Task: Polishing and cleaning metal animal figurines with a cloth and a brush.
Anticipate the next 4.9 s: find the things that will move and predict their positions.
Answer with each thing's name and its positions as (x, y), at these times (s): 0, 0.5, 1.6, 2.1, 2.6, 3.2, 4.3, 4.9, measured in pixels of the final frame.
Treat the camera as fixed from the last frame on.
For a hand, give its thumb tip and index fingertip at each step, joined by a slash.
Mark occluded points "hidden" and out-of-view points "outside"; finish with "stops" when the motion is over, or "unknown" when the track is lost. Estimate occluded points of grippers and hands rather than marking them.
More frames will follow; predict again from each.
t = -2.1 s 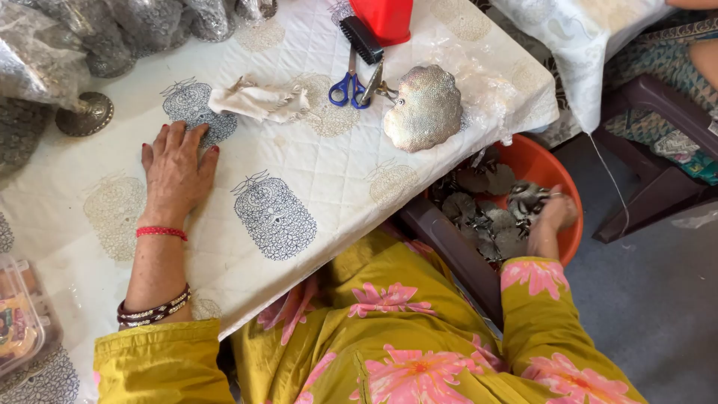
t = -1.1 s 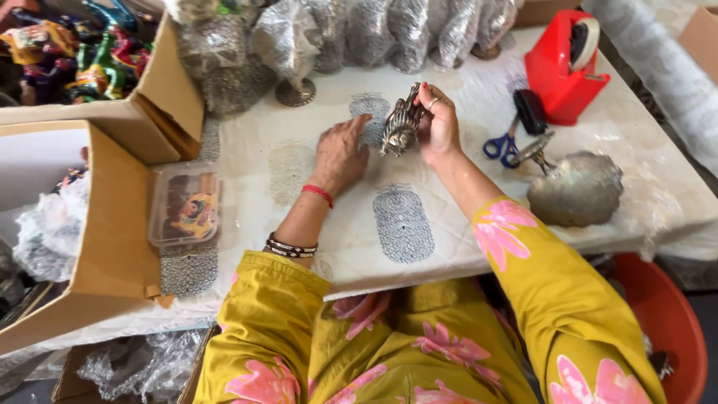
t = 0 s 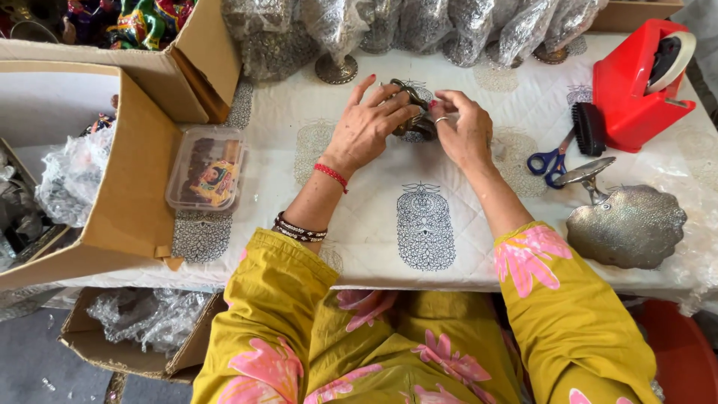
metal lion figurine: (411, 110) (416, 104) (366, 91) (296, 69) (273, 74) stops
left hand: (388, 119)/(416, 105) (406, 114)/(395, 106) (385, 99)/(358, 74) (311, 80)/(289, 53) (286, 85)/(261, 57) (297, 60)/(266, 33) (386, 133)/(386, 107) (384, 133)/(385, 108)
right hand: (443, 111)/(440, 98) (443, 102)/(434, 111) (409, 128)/(408, 113) (408, 129)/(406, 121) (407, 129)/(409, 126) (405, 131)/(407, 127) (691, 307)/(678, 301) (565, 290)/(585, 289)

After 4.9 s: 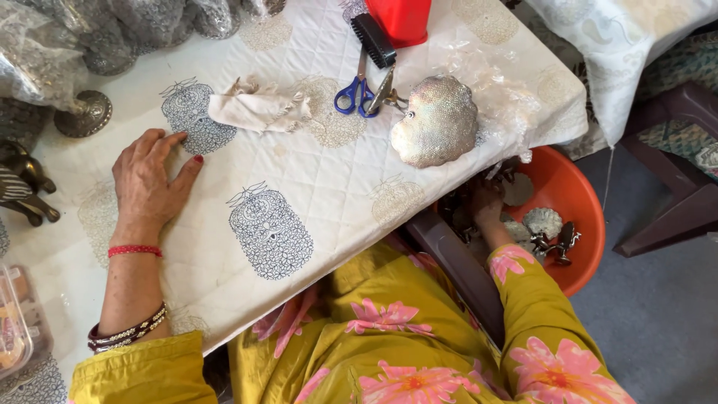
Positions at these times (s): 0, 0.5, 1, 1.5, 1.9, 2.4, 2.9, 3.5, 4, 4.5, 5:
metal lion figurine: (18, 183) (18, 183) (18, 183) (18, 183) (18, 183) (18, 183) (18, 183) (18, 183) (18, 183) outside outside
metal lion figurine: hidden hidden hidden hidden hidden (580, 166) (264, 113) (181, 117) (189, 121) stops
pile of small metal figurines: (525, 227) (526, 225) (522, 217) (519, 227) (515, 227) (488, 235) hidden hidden hidden hidden hidden
left hand: (198, 163)/(181, 137) (202, 161)/(185, 136) (198, 160)/(182, 135) (194, 168)/(179, 142) (196, 167)/(179, 141) (202, 160)/(183, 135) (198, 161)/(180, 138) (196, 146)/(159, 100) (29, 159)/outside (14, 181)/outside outside
right hand: (462, 190)/(475, 180) (496, 195)/(503, 180) (489, 195)/(493, 179) (458, 200)/(467, 185) (483, 190)/(490, 190) (604, 182)/(633, 165) (267, 112)/(269, 70) (185, 135)/(182, 91) (191, 144)/(181, 91) stops

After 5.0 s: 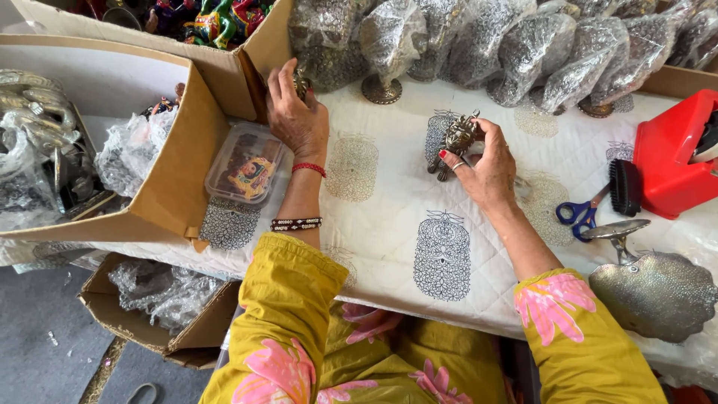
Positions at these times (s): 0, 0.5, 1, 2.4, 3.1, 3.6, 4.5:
metal lion figurine: (298, 85) (287, 101) (297, 98) (297, 98) (294, 90) (300, 81) (298, 115)
metal lion figurine: (457, 143) (456, 143) (462, 136) (341, 87) (336, 88) (329, 78) (329, 108)
left hand: (310, 94)/(292, 60) (316, 92)/(311, 65) (465, 167)/(472, 122) (350, 98)/(352, 66) (351, 107)/(327, 71) (343, 100)/(322, 68) (446, 183)/(446, 153)
right hand: (442, 155)/(474, 121) (442, 155)/(474, 122) (449, 156)/(477, 123) (446, 162)/(453, 138) (447, 162)/(451, 152) (446, 162)/(452, 153) (476, 165)/(486, 141)

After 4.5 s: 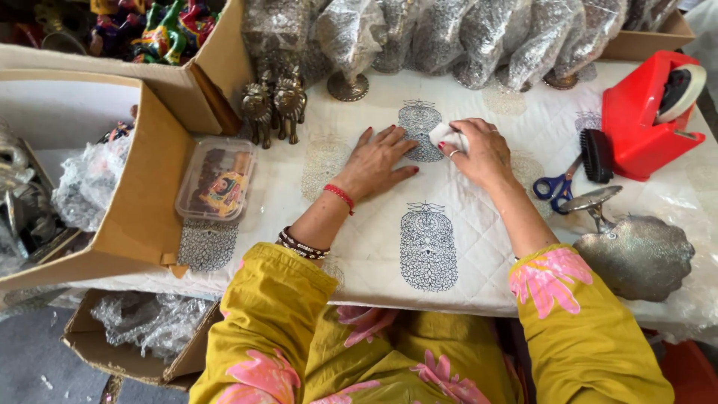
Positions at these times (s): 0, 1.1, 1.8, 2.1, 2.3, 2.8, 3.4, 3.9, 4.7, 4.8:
pile of small metal figurines: hidden outside (630, 395) (626, 393) (629, 389) (619, 384) (628, 389) stops
left hand: (418, 172)/(415, 142) (399, 159)/(402, 137) (394, 157)/(398, 136) stops
right hand: (446, 150)/(453, 125) (531, 331)/(535, 316) (539, 348)/(548, 353) (546, 359)/(551, 361) (566, 355)/(577, 358) (640, 391)/(637, 396) (569, 354)/(584, 354) (560, 359)/(569, 343) (594, 351)/(599, 343) (601, 360)/(607, 356)

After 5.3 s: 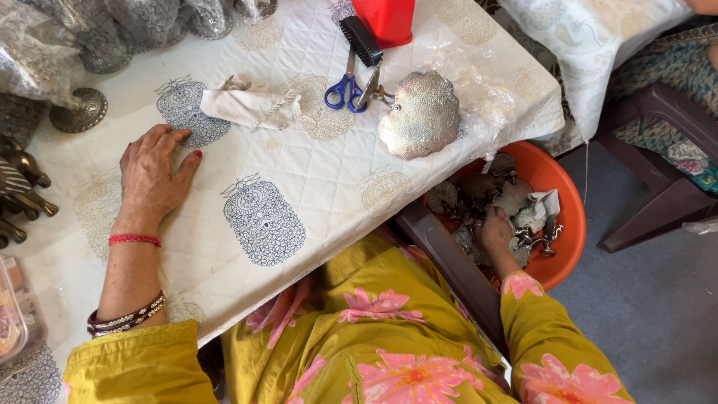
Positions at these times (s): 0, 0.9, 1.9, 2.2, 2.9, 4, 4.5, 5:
right hand: (475, 221)/(486, 208) (450, 206)/(453, 204) (504, 183)/(503, 180) (508, 216)/(521, 212) (482, 230)/(503, 222) (515, 189)/(508, 190) (498, 199)/(503, 194) (468, 221)/(467, 212)

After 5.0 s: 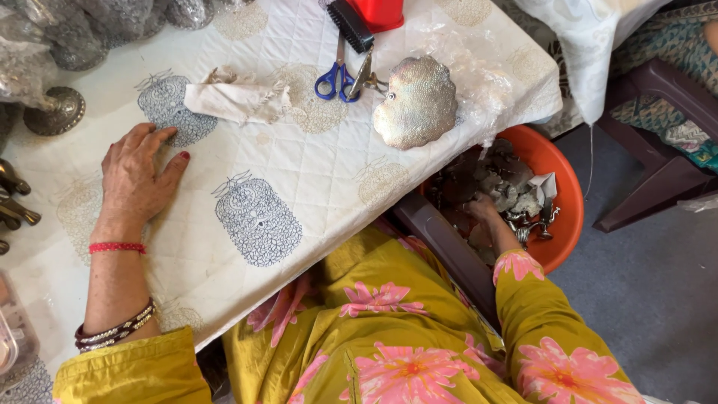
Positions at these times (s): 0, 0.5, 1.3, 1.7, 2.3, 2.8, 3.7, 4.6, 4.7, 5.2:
pile of small metal figurines: (498, 191) (496, 192) (497, 191) (496, 190) (493, 192) (494, 189) (497, 186) (494, 181) (494, 183) (482, 196)
right hand: (461, 206)/(461, 197) (477, 184)/(472, 186) (463, 212)/(470, 208) (463, 218)/(472, 216) (485, 178)/(483, 169) (457, 224)/(462, 206) (473, 252)/(474, 236) (489, 225)/(513, 201) (481, 228)/(507, 207) (480, 186)/(475, 187)

